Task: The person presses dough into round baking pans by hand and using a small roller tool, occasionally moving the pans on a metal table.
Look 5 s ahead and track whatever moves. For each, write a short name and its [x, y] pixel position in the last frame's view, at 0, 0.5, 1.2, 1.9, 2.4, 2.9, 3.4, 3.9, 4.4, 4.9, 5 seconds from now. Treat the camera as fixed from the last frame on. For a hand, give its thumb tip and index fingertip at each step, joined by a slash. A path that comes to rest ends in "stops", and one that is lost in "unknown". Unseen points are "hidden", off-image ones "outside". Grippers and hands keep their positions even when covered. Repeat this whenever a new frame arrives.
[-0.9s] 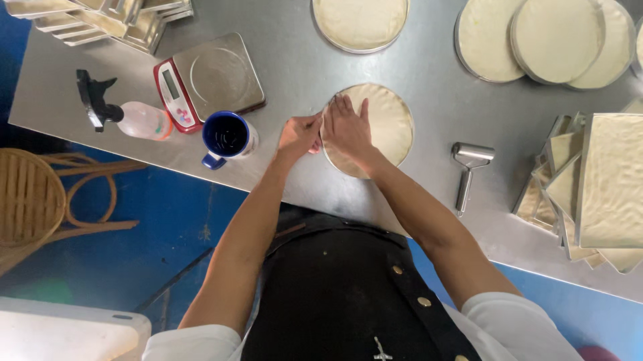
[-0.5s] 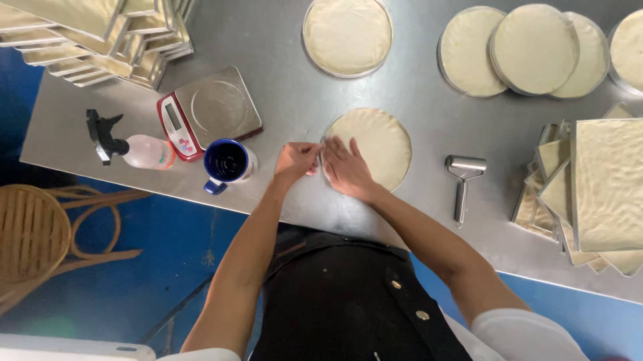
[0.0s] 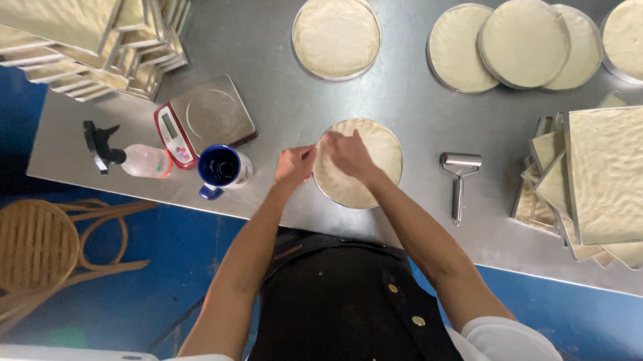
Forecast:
left hand: [315, 153]/[316, 159] [354, 204]/[342, 182] [364, 162]/[347, 134] [314, 162]/[302, 141] [309, 162]/[298, 144] [308, 160]/[299, 138] [310, 159]/[301, 138] [311, 160]/[303, 139] [314, 160]/[306, 139] [322, 159]/[314, 138] [323, 157]/[315, 136]
right hand: [330, 148]/[330, 145] [392, 174]/[399, 158] [396, 174]/[398, 157] [479, 168]/[462, 181] [474, 150]/[453, 172] [331, 172]/[330, 147] [334, 170]/[333, 144] [335, 169]/[337, 144] [332, 174]/[331, 151] stops

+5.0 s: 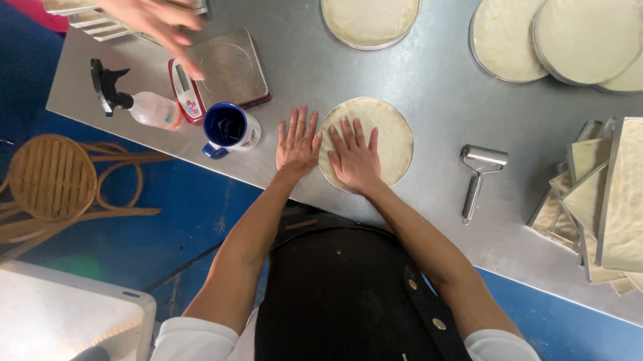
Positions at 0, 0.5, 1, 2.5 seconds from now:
left hand: [320, 134]/[316, 111] [284, 112]/[295, 124] [295, 108]/[302, 127] [329, 94]/[318, 66]
right hand: [330, 154]/[332, 127] [376, 119]/[370, 124] [400, 140]/[381, 152] [389, 96]/[403, 71]

